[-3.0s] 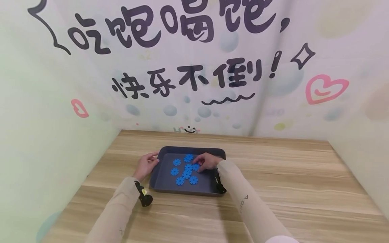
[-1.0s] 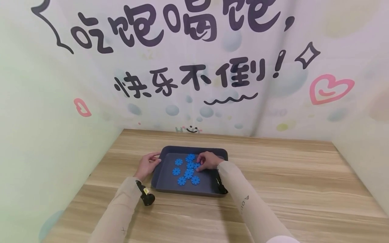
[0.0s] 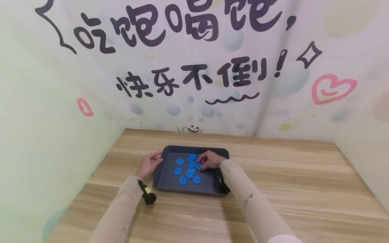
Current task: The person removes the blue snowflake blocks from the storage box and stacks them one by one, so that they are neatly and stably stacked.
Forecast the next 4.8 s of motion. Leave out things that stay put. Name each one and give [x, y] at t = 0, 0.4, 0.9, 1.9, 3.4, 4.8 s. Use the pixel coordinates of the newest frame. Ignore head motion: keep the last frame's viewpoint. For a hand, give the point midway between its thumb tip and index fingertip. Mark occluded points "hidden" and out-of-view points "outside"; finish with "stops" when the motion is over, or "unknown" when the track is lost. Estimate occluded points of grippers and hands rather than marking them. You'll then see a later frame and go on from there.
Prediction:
blue snowflake block: [198, 166] [199, 165] [197, 158] [229, 156] [241, 165] [240, 166]
right hand: [197, 166] [198, 165] [197, 159] [228, 157] [239, 166] [227, 145]

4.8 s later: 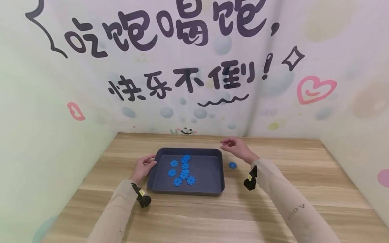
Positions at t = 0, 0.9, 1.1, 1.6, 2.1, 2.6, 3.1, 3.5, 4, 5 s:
blue snowflake block: [186, 158] [186, 158] [186, 158] [186, 158] [185, 159] [187, 162] [186, 166] [185, 165] [187, 167] [190, 170]
right hand: [220, 145] [192, 149] [189, 152] [186, 157] [185, 159] [186, 162] [188, 165] [185, 165] [185, 167] [189, 170]

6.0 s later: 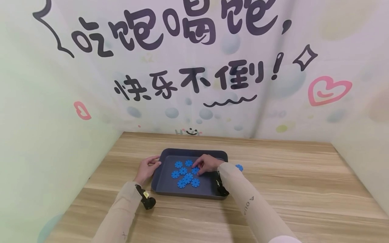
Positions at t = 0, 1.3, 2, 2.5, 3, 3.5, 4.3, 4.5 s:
blue snowflake block: [195, 171] [194, 164] [214, 160] [234, 160] [248, 165] stops
right hand: [194, 171] [195, 164] [212, 161] [233, 161] [246, 166] stops

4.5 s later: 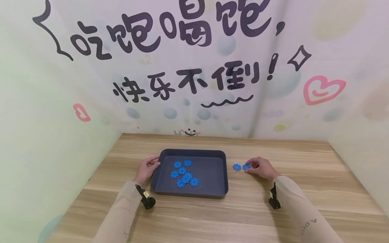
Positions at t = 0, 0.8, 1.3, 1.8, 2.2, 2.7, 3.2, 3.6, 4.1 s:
blue snowflake block: [247, 167] [247, 167] [245, 165] [239, 165] [238, 165] stops
right hand: [245, 167] [245, 168] [244, 167] [238, 166] [236, 166] [235, 167] [235, 167] [236, 166] [228, 159]

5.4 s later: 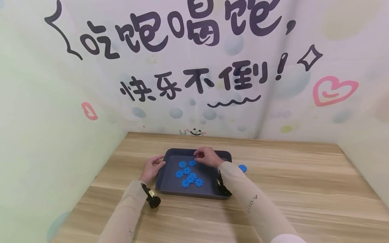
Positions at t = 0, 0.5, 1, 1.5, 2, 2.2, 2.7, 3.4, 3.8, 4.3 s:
blue snowflake block: [193, 163] [192, 163] [193, 164] [193, 165] [194, 165] [194, 165] [194, 163] [209, 161] [230, 159] [240, 164]
right hand: [194, 157] [191, 161] [191, 163] [192, 165] [192, 165] [193, 165] [193, 163] [208, 161] [227, 159] [240, 165]

